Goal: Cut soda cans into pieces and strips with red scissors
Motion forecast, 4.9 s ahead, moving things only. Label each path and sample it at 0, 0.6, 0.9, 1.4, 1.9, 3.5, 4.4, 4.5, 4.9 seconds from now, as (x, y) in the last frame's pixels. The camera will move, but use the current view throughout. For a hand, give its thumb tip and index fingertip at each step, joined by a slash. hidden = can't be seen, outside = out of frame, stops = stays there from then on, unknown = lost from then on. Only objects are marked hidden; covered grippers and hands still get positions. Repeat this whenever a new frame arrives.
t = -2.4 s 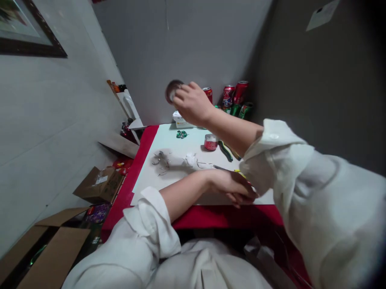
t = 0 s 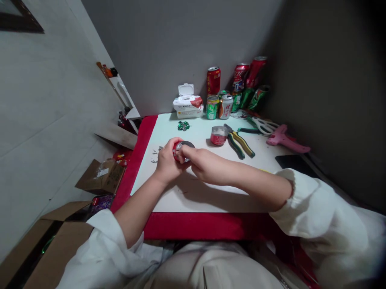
cut red soda can bottom: (183, 152) (186, 155) (182, 150) (184, 151) (171, 146) (161, 145) (157, 142) stops
crumpled white wipe: (181, 154) (186, 156) (188, 154) (190, 152) (193, 149) hidden (184, 172) (182, 168) (178, 191)
left hand: (188, 162)/(183, 143) (188, 162)/(188, 146) (186, 154)/(184, 141) (186, 152)/(186, 140) (175, 146)/(171, 134) (172, 147)/(158, 129) (171, 145)/(155, 127) stops
right hand: (195, 169)/(184, 165) (192, 165)/(190, 164) (189, 161)/(184, 157) (192, 166)/(184, 160) (198, 147)/(195, 144) unknown

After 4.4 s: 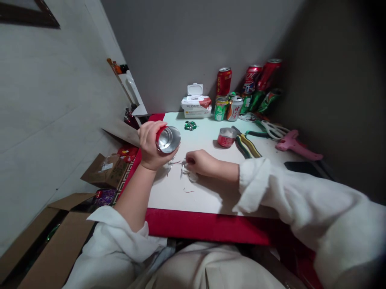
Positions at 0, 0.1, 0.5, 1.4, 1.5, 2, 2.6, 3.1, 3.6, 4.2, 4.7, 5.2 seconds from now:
cut red soda can bottom: (168, 140) (167, 140) (168, 140) (172, 141) (172, 142) (173, 145) (167, 140) (170, 143) (167, 140) (163, 139) (158, 135) (163, 141)
crumpled white wipe: (190, 172) (188, 167) (184, 189) (175, 143) (173, 145) (180, 142) (188, 139) (174, 157) (188, 150) (187, 144) (185, 151) (164, 143)
left hand: (180, 143)/(167, 125) (178, 144)/(165, 125) (178, 144)/(167, 126) (177, 144)/(172, 128) (176, 144)/(172, 127) (178, 149)/(176, 129) (174, 143)/(167, 122) (174, 145)/(172, 123) (172, 142)/(166, 123) (171, 142)/(162, 125) (170, 140)/(154, 122) (175, 145)/(165, 124)
right hand: (191, 166)/(189, 167) (189, 160)/(186, 160) (190, 190)/(188, 195) (179, 154)/(165, 155) (179, 155)/(165, 156) (181, 154)/(173, 154) (196, 141)/(188, 140) (175, 154)/(172, 158) (189, 150)/(187, 148) (187, 140)/(188, 137) (181, 147)/(182, 142) (175, 140)/(169, 140)

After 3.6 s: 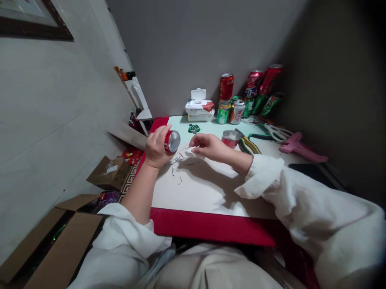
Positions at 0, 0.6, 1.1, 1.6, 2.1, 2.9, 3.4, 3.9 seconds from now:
cut red soda can bottom: (172, 142) (168, 140) (164, 137) (169, 142) (173, 144) (174, 146) (181, 149) (177, 147)
crumpled white wipe: (192, 152) (191, 146) (189, 153) (170, 144) (174, 149) (179, 157) (180, 152) (181, 148)
left hand: (177, 143)/(171, 125) (176, 144)/(168, 127) (175, 141)/(161, 124) (180, 146)/(171, 127) (180, 149)/(178, 132) (181, 149)/(179, 131) (182, 152)/(188, 135) (181, 154)/(183, 129)
right hand: (193, 152)/(191, 149) (191, 141)/(192, 139) (185, 149)/(186, 144) (180, 141)/(175, 141) (180, 155)/(168, 159) (178, 151)/(172, 156) (187, 157)/(184, 156) (189, 154)/(180, 147)

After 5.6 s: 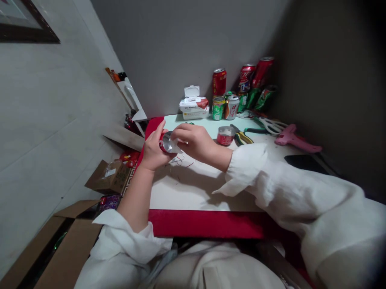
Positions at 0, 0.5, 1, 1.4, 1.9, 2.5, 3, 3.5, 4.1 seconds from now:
cut red soda can bottom: (169, 143) (170, 145) (176, 149) (176, 149) (170, 143) (169, 144) (171, 144) (176, 149) (167, 141)
crumpled white wipe: (175, 144) (177, 154) (179, 161) (180, 158) (177, 142) (174, 145) (173, 147) (183, 160) (188, 144)
left hand: (177, 150)/(166, 121) (177, 148)/(170, 122) (177, 151)/(177, 126) (181, 151)/(178, 126) (180, 147)/(163, 119) (180, 150)/(167, 121) (181, 152)/(168, 120) (178, 156)/(178, 131) (175, 145)/(163, 121)
right hand: (180, 140)/(173, 142) (177, 154)/(175, 154) (184, 161)/(176, 161) (180, 158)/(178, 157) (180, 144)/(183, 143) (177, 153)/(168, 161) (180, 151)/(178, 153) (187, 160)/(179, 160) (191, 148)/(193, 147)

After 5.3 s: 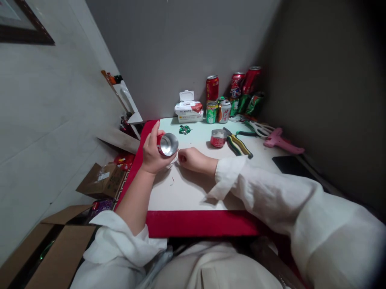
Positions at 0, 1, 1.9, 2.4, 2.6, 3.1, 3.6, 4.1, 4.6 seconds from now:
cut red soda can bottom: (168, 145) (149, 139) (160, 143) (164, 135) (161, 143) (154, 143) (156, 145) (155, 146) (159, 148)
crumpled white wipe: (179, 161) (193, 143) (192, 151) stops
red and yellow handled scissors: hidden hidden hidden hidden hidden (248, 174) (251, 162) (181, 158) (182, 162)
left hand: (179, 150)/(159, 122) (159, 143)/(145, 124) (170, 149)/(157, 125) (156, 132)/(164, 130) (156, 130)/(164, 136) (145, 127)/(155, 136) (150, 130)/(158, 137) (152, 138)/(159, 137) (155, 141)/(165, 140)
right hand: (185, 158)/(182, 160) (188, 144)/(190, 139) (176, 139)/(176, 142) (173, 129)/(173, 134) (169, 138)/(167, 140) (254, 172)/(260, 172) (249, 177)/(250, 174) (177, 172)/(186, 174) (182, 165)/(190, 186)

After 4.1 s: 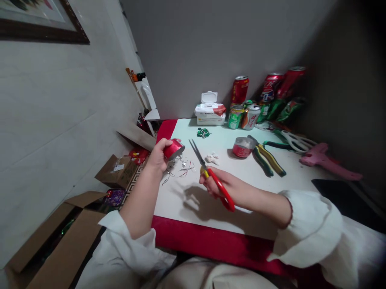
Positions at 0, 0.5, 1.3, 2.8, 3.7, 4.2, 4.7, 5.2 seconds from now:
cut red soda can bottom: (174, 150) (178, 152) (185, 156) (187, 157) (187, 157) (190, 153) stops
left hand: (172, 141)/(178, 141) (175, 145)/(185, 144) (186, 150)/(193, 147) (186, 152)/(194, 149) (187, 151)/(194, 149) (180, 144)/(197, 139) (192, 143)/(196, 147) (193, 144)/(197, 147)
right hand: (198, 186)/(206, 187) (207, 180)/(210, 201) (202, 174)/(212, 197) (202, 173)/(214, 194) (198, 177)/(215, 192) (211, 178)/(209, 199) (206, 170)/(212, 194) (204, 173)/(214, 196)

